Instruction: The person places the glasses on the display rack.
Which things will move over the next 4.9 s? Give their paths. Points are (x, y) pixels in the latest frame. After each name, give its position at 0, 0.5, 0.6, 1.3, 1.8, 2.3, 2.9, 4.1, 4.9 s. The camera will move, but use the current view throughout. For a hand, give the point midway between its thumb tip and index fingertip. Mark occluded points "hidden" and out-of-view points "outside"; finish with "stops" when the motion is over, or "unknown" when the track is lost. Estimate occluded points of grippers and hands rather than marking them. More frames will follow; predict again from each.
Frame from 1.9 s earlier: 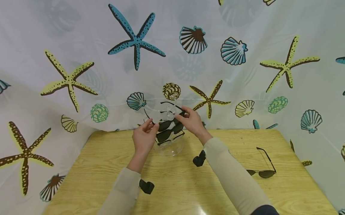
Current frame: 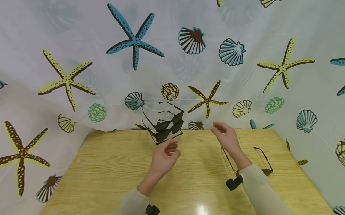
thin metal-framed aviator sunglasses: (256, 171) (256, 171) (256, 171) (256, 171) (254, 171) (255, 172) (253, 171) (243, 158) (232, 147)
left hand: (170, 142) (195, 153) (198, 153) (217, 160) (221, 161) (221, 161) (219, 160) (211, 147) (200, 139)
right hand: (199, 124) (222, 137) (227, 139) (252, 152) (252, 157) (251, 158) (249, 158) (241, 146) (230, 135)

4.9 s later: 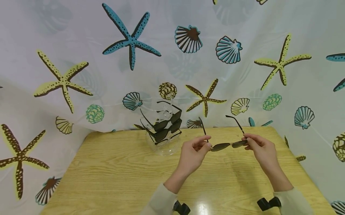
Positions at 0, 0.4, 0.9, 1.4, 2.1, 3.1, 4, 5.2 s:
thin metal-framed aviator sunglasses: (231, 145) (222, 137) (212, 130) (199, 124) (184, 118) (171, 116) (170, 112) (168, 111)
left hand: (199, 138) (190, 132) (181, 125) (168, 122) (154, 119) (144, 116) (143, 113) (142, 113)
right hand: (229, 133) (220, 125) (211, 118) (199, 112) (186, 107) (174, 104) (171, 101) (169, 99)

